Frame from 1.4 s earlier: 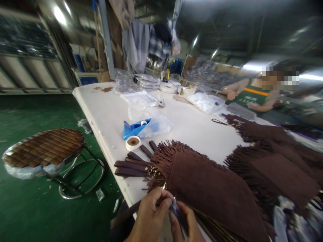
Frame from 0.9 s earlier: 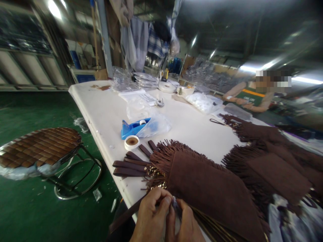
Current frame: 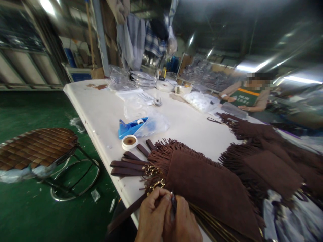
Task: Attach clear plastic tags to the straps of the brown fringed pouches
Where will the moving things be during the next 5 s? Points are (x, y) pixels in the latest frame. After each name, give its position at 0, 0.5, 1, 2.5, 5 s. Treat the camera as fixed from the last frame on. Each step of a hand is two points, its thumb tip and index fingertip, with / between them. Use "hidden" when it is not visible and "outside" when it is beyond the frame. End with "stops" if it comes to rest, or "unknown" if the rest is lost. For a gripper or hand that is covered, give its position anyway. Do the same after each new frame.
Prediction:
tassel in clear plastic sleeve: (173, 207) (173, 207) (171, 206) (167, 215) (175, 221)
left hand: (170, 195)/(171, 201) (168, 195)/(169, 201) (166, 195)/(168, 200) (167, 197)/(167, 203) (173, 199)/(175, 209)
right hand: (172, 200)/(174, 200) (172, 201)/(173, 200) (170, 204)/(172, 198) (173, 208)/(168, 198) (182, 215)/(174, 201)

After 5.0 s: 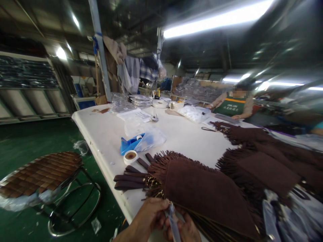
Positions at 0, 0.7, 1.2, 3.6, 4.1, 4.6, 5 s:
tassel in clear plastic sleeve: (174, 223) (171, 230) (170, 228) hidden hidden (172, 205) (172, 205)
left hand: (170, 202)/(173, 212) (175, 206)/(175, 211) (167, 200)/(171, 213) unknown
right hand: (178, 215)/(173, 208) outside/(175, 222) outside/(172, 236) outside outside outside unknown

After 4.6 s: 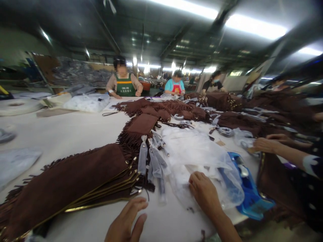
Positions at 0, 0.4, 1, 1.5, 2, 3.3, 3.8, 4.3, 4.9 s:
long clear plastic sleeve: hidden (189, 189) (188, 191) (192, 194) outside hidden hidden hidden hidden
right hand: (193, 182)/(191, 185) (196, 185)/(194, 177) (191, 192)/(192, 193) unknown

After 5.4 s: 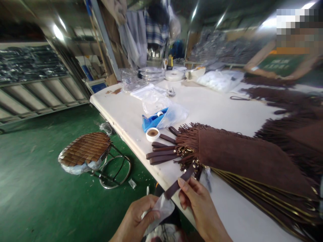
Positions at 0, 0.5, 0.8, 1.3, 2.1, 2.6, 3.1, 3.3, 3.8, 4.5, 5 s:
long clear plastic sleeve: (160, 211) (166, 208) (170, 216) (166, 204) (185, 182) (185, 183) (184, 184) (187, 182) (189, 182) (187, 176) (188, 176)
brown wrist strap with gold clasp: (178, 185) (181, 184) (180, 188) (176, 185) (184, 180) (185, 180) (185, 182) (187, 182) (189, 182) (189, 177) (188, 179)
left hand: (159, 212)/(160, 218) (166, 204)/(168, 213) (178, 199)/(180, 209) (170, 188)/(170, 204) (192, 161)/(196, 167) (195, 158)/(196, 164) (200, 161)/(196, 167) (199, 164)/(194, 169) (193, 167)/(191, 169) (188, 170)/(187, 173) (193, 168)/(192, 173)
right hand: (180, 179)/(181, 190) (180, 182)/(182, 192) (176, 190)/(177, 200) (190, 169)/(187, 176) (194, 176)/(192, 175) (200, 171)/(194, 173) (202, 168)/(196, 172) (201, 170)/(197, 173) (199, 170)/(196, 177) (198, 170)/(194, 174) (198, 172)/(194, 178)

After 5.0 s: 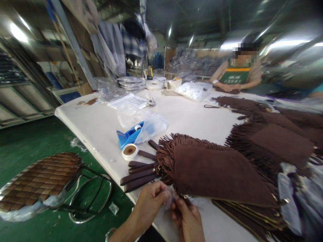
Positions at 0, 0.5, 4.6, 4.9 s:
long clear plastic sleeve: (167, 202) (158, 219) hidden hidden
brown wrist strap with gold clasp: (168, 203) (159, 215) hidden hidden
left hand: (171, 192)/(170, 198) (167, 189)/(169, 191) unknown

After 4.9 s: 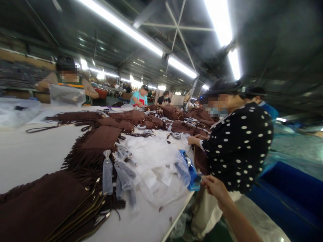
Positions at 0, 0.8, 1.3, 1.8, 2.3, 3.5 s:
right hand: (203, 176)/(203, 182) outside unknown

